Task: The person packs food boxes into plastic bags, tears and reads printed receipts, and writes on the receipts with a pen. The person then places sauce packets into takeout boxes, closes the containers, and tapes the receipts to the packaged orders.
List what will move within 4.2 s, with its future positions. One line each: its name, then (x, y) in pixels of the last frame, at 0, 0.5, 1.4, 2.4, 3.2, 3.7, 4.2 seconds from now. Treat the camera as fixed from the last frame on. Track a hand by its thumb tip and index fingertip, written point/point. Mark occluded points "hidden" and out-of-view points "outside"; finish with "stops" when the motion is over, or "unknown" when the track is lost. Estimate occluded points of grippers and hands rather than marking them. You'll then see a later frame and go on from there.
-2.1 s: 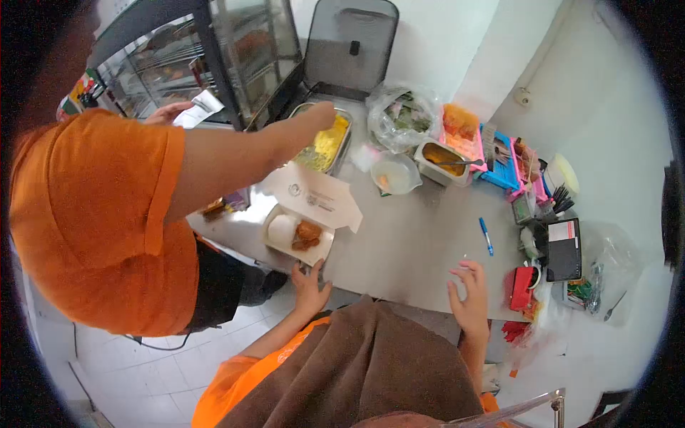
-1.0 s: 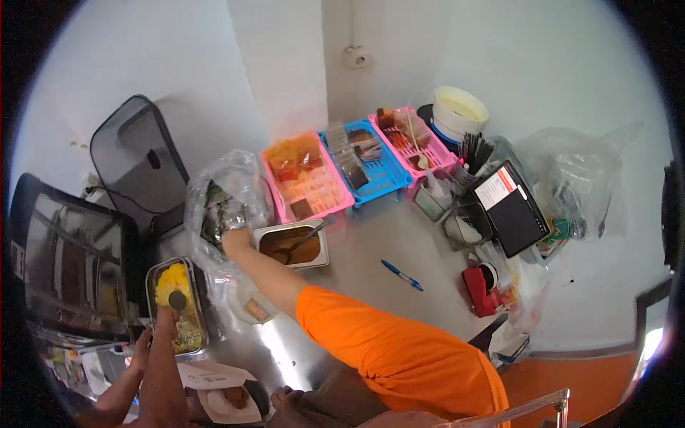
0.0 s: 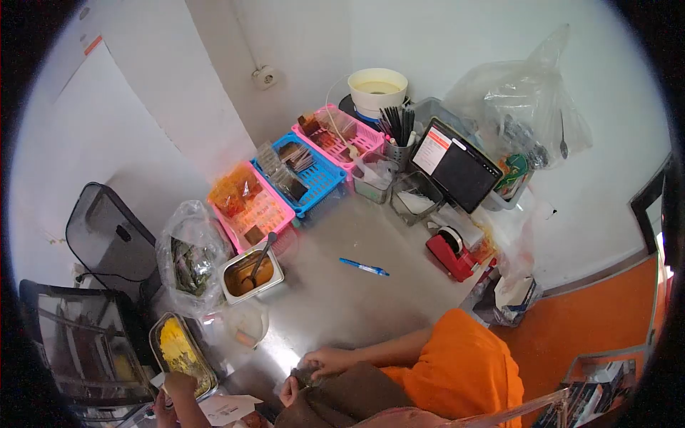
clear packet of dark green flakes: (303, 374) (308, 371) hidden hidden (289, 399) hidden hidden
brown sauce packet: hidden hidden (304, 163) (357, 310) (300, 397) outside (256, 425)
left hand: (301, 376)/(291, 374) (312, 368)/(302, 368) (186, 362)/(182, 365) (331, 359)/(326, 357) (240, 352)/(241, 337) (180, 302)/(183, 284) (228, 422)/(210, 421)
right hand: (313, 376)/(308, 367) (311, 369)/(306, 367) (307, 166)/(307, 167) (362, 301)/(362, 304) (305, 373)/(305, 369) (331, 359)/(333, 357) (302, 289)/(303, 288)

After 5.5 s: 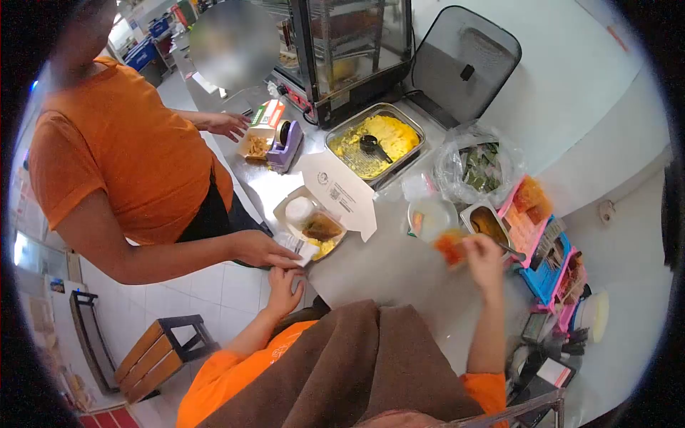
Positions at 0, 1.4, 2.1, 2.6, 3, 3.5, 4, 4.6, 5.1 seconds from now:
blue pen: (482, 332) (482, 332) (415, 316) (376, 302) (382, 309) (363, 302) (360, 304) stops
white printed receipt: (296, 250) (377, 304) (372, 283) (372, 281) (371, 280) stops
red-orange sauce packets: (452, 247) (325, 229) stops
left hand: (301, 284)/(301, 274) (350, 311)/(363, 306) (357, 301)/(364, 278) stops
right hand: (468, 241)/(466, 242) (413, 289)/(416, 279) (400, 313)/(404, 304) (369, 296)/(368, 295) (379, 302)/(377, 301) (360, 298)/(360, 297) (357, 302)/(357, 302) (363, 305)/(363, 305) (361, 310)/(361, 311)

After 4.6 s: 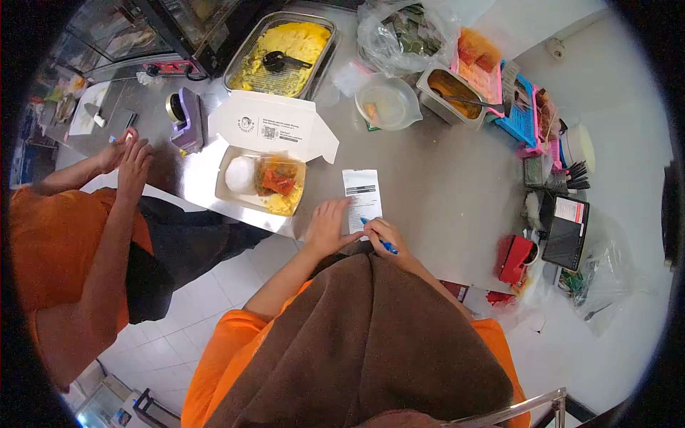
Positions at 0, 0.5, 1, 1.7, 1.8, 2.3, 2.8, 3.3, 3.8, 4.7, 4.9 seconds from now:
orange Mang Katsu takeout box: (262, 175) (262, 175) (262, 175) (265, 177) (272, 186) (288, 202) (288, 202) (288, 202) (288, 202) (285, 203) (289, 207)
blue pen: (380, 236) (381, 244) (382, 238) (362, 243) stops
white printed receipt: (363, 200) (364, 201) (365, 205) (305, 240) stops
red-orange sauce packets: (278, 177) (278, 177) (278, 177) (278, 177) (278, 177) (299, 206) (323, 232) (340, 231) (308, 229) (304, 191) (304, 191)
left hand: (359, 231)/(349, 199) (358, 233)/(349, 199) (359, 235)/(350, 200) (226, 192)/(223, 178) (233, 209)/(230, 196) (284, 208)/(273, 196) (252, 229)/(252, 223) (292, 227)/(295, 222) (272, 202)/(270, 193) (224, 192)/(209, 163) (228, 221)/(231, 198)
right hand: (369, 232)/(368, 232) (370, 238)/(370, 238) (375, 236)/(373, 228) (305, 196)/(318, 181) (322, 198)/(333, 178) (320, 199)/(313, 185) (353, 234)/(350, 232) (374, 225)/(372, 224) (329, 218)/(326, 213) (332, 173)/(339, 131) (345, 192)/(343, 163)

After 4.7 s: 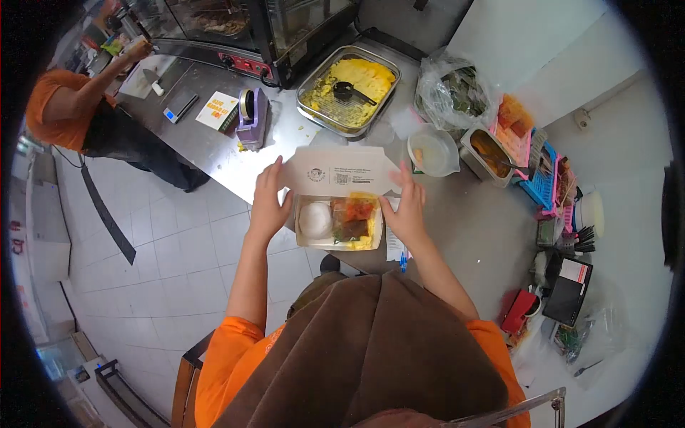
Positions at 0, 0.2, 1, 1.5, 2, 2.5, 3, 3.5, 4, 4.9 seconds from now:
orange Mang Katsu takeout box: (337, 216) (339, 221) (339, 215) (338, 216) (335, 222) (339, 222) (339, 224) (341, 228) (341, 219) (371, 219)
red-orange sauce packets: (359, 208) (359, 208) (355, 212) (354, 227) (354, 228) (354, 230) (354, 230) hidden hidden hidden
left hand: (287, 192)/(282, 162) (281, 218)/(291, 199) (297, 171)/(291, 169) (297, 176)/(292, 176) (291, 224)/(292, 205) (297, 214)/(296, 199) (299, 224)/(297, 201) (323, 261)/(312, 213) (320, 248)/(326, 215) (388, 257)/(375, 232)
right hand: (385, 199)/(401, 166) (393, 217)/(398, 193) (369, 210)/(367, 196) (364, 210)/(364, 207) (384, 234)/(390, 220) (378, 218)/(375, 200) (380, 227)/(375, 202) (364, 256)/(377, 208) (366, 237)/(351, 221) (509, 282)/(527, 293)

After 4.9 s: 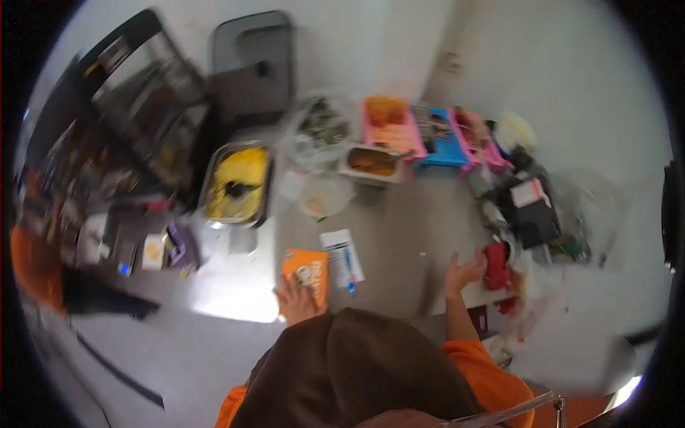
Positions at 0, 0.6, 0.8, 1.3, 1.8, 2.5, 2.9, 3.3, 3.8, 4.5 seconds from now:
orange Mang Katsu takeout box: (305, 278) (294, 267) (302, 272) (374, 248) (408, 256) (416, 264) stops
white printed receipt: (341, 257) (341, 257) (341, 257) (341, 257) (341, 257) (341, 257) (341, 257) (349, 254) (388, 233) (413, 261)
small white and orange fries box: (154, 251) (154, 251) (154, 251) (154, 251) (154, 251) (154, 251) (156, 250) (156, 257) (176, 265) (414, 260)
left hand: (326, 302)/(305, 288) (299, 276)/(292, 265) (318, 284)/(299, 269) (393, 279)/(392, 254) (425, 278)/(424, 254) (177, 275)/(162, 272) (161, 257)/(141, 254) (165, 271)/(149, 267) (198, 273)/(175, 274) (401, 292)/(422, 267)
right hand: (457, 253)/(481, 249) (496, 274)/(498, 275) (509, 285)/(505, 284) (469, 274)/(474, 260) (426, 264)/(439, 252) (430, 258)/(433, 249) (409, 260)/(417, 247) (344, 275)/(353, 255) (386, 247)/(389, 226) (445, 277)/(456, 257)

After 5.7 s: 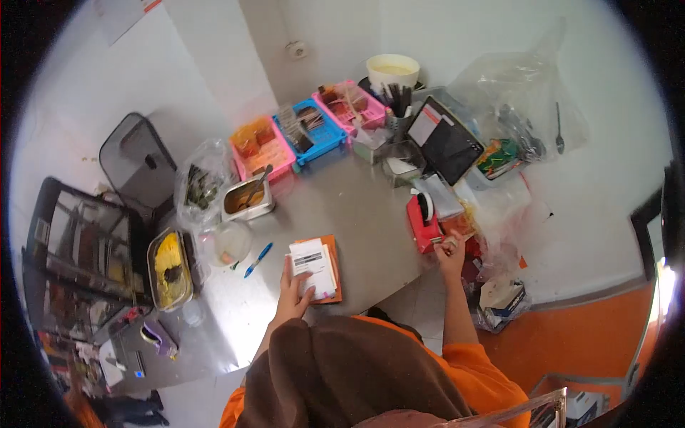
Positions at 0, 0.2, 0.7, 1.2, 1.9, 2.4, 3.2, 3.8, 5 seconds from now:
orange Mang Katsu takeout box: (320, 271) (320, 271) (320, 271) (320, 271) (322, 279) (314, 261) (335, 243) (331, 254) (386, 239)
white printed receipt: (311, 267) (311, 268) (309, 270) (311, 269) (311, 273) (313, 276) (336, 228) (318, 243) (376, 221)
small white and orange fries box: (307, 270) (306, 271) (305, 273) (308, 272) (307, 272) (307, 262) (333, 231) (316, 246) (374, 227)
clear plastic carrier bag: hidden hidden hidden hidden hidden hidden (514, 204) (530, 187) (413, 283)
left hand: (312, 290)/(310, 276) (311, 289)/(309, 275) (311, 290)/(308, 275) (312, 290)/(308, 276) (314, 292)/(302, 276) (308, 285)/(299, 279) (338, 240)/(309, 215) (321, 253)/(301, 252) (379, 285)/(381, 270)
right hand: (437, 245)/(451, 231) (448, 247)/(464, 237) (320, 264)/(303, 233) (334, 266)/(343, 231) (302, 263)/(297, 238) (500, 221)/(501, 220) (504, 200)/(505, 202) (531, 173)/(529, 176) (409, 301)/(414, 289)

